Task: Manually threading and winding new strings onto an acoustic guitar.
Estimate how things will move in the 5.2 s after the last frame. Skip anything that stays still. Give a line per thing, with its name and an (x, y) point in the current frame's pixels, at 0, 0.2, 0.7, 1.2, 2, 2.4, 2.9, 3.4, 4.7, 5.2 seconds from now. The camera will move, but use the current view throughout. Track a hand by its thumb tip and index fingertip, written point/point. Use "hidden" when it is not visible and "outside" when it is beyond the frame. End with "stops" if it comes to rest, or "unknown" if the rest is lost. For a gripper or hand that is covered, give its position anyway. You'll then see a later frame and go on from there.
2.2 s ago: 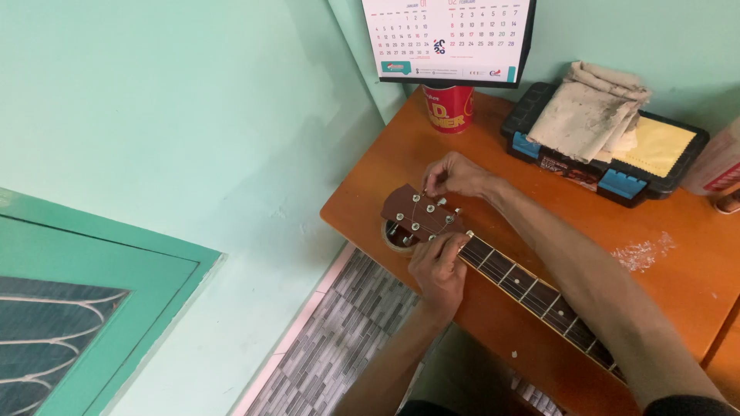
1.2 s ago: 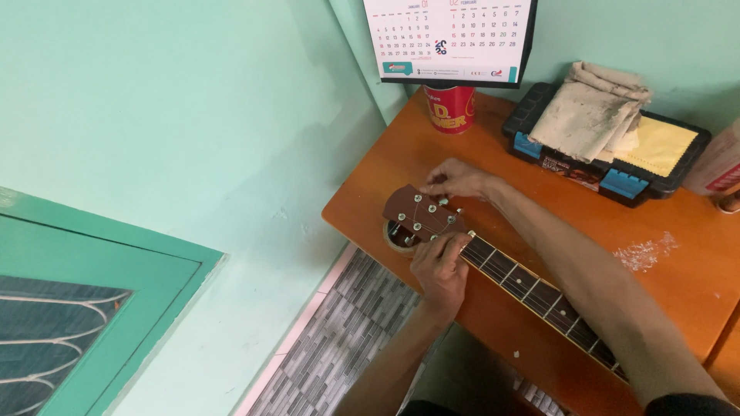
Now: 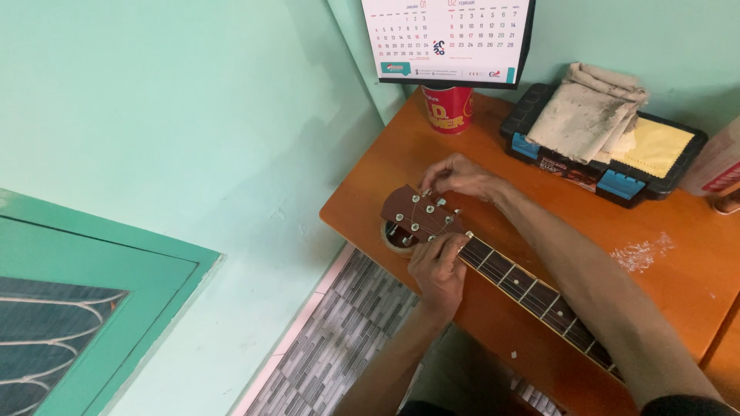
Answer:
right hand: (431, 192)/(422, 190) (419, 197)/(418, 193) (426, 198)/(421, 195) (436, 199)/(428, 201) (415, 184)/(422, 190) (438, 197)/(429, 198) (426, 200)/(421, 193) (420, 182)/(431, 194) (424, 195)/(418, 189) (432, 198)/(421, 194)

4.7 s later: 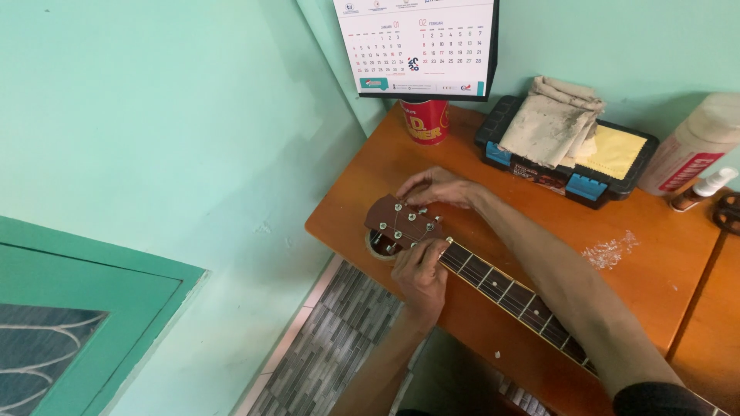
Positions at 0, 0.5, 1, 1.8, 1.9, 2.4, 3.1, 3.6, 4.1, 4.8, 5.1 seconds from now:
right hand: (404, 203)/(398, 197) (412, 206)/(402, 202) (395, 202)/(400, 204) (400, 204)/(407, 205) (404, 206)/(405, 200) (402, 187)/(405, 193) (409, 204)/(405, 205) (415, 205)/(412, 208) (408, 207)/(403, 201) stops

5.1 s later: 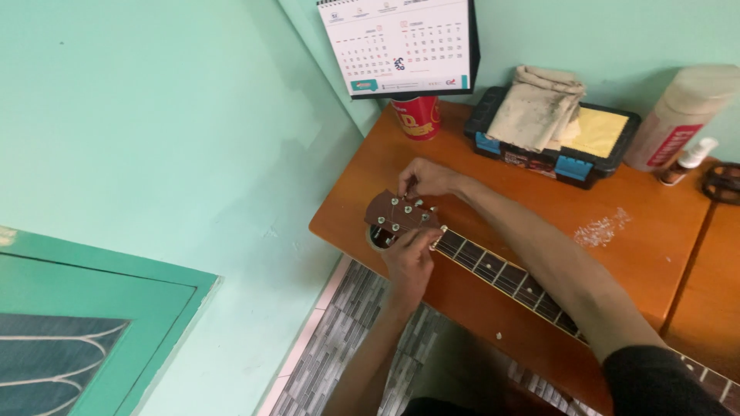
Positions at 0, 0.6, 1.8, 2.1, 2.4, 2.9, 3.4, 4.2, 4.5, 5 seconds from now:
left hand: (428, 236)/(442, 235) (437, 250)/(422, 218) (439, 249)/(443, 234) stops
right hand: (408, 199)/(399, 199) (400, 200)/(395, 193) (391, 194)/(402, 197) (403, 199)/(399, 193) (389, 186)/(386, 179) (404, 203)/(394, 195) (389, 183)/(399, 185) (394, 172)/(407, 189) (410, 197)/(395, 194) (394, 198)/(396, 196)

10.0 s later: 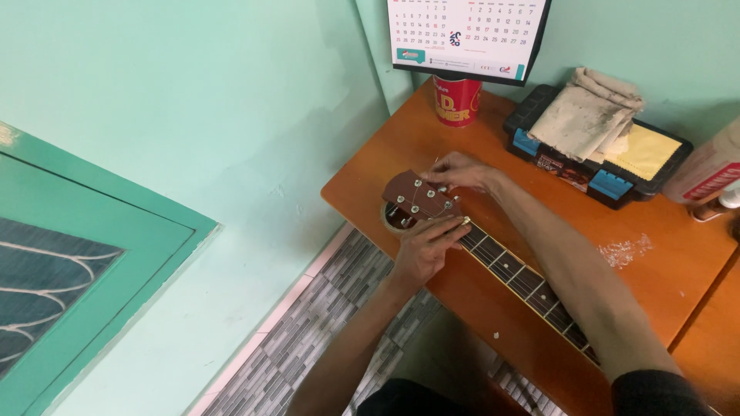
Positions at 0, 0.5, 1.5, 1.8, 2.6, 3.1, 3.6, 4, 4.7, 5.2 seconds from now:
left hand: (459, 239)/(471, 228) (462, 241)/(472, 230) (463, 243)/(469, 214) (462, 243)/(459, 215) (460, 237)/(458, 221) stops
right hand: (419, 179)/(426, 186) (428, 185)/(423, 177) (421, 174)/(423, 178) (418, 182)/(423, 183) (426, 185)/(421, 177) (418, 174)/(427, 183) (419, 180)/(432, 188) (428, 184)/(428, 185) (429, 188)/(424, 182) (432, 172)/(426, 170)

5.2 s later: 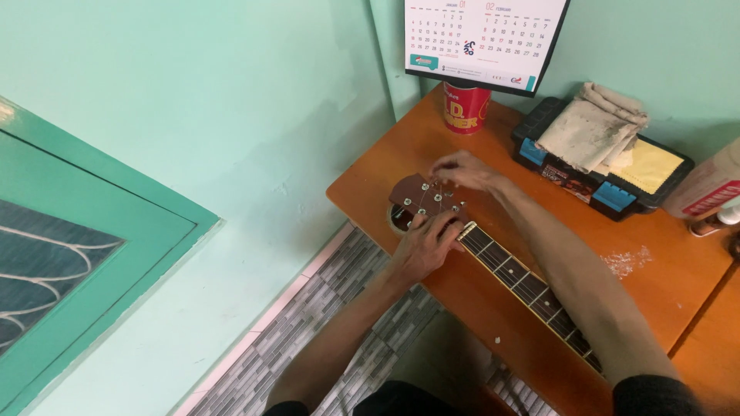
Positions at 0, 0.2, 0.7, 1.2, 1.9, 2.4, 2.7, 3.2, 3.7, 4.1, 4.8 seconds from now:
left hand: (463, 241)/(462, 224) (461, 237)/(462, 226) (463, 239)/(463, 226) (462, 238)/(458, 228) (466, 244)/(458, 229) (468, 243)/(460, 228) (462, 240)/(460, 228) (465, 245)/(462, 229) (473, 252)/(464, 236) (471, 252)/(479, 239) (638, 402)/(633, 356)
right hand: (436, 175)/(430, 173) (428, 181)/(435, 187) (433, 189)/(436, 187) (440, 179)/(442, 187) (434, 192)/(430, 184) (447, 195)/(437, 181) (475, 216)/(469, 205) (556, 314)/(559, 292) outside/(677, 403) outside outside

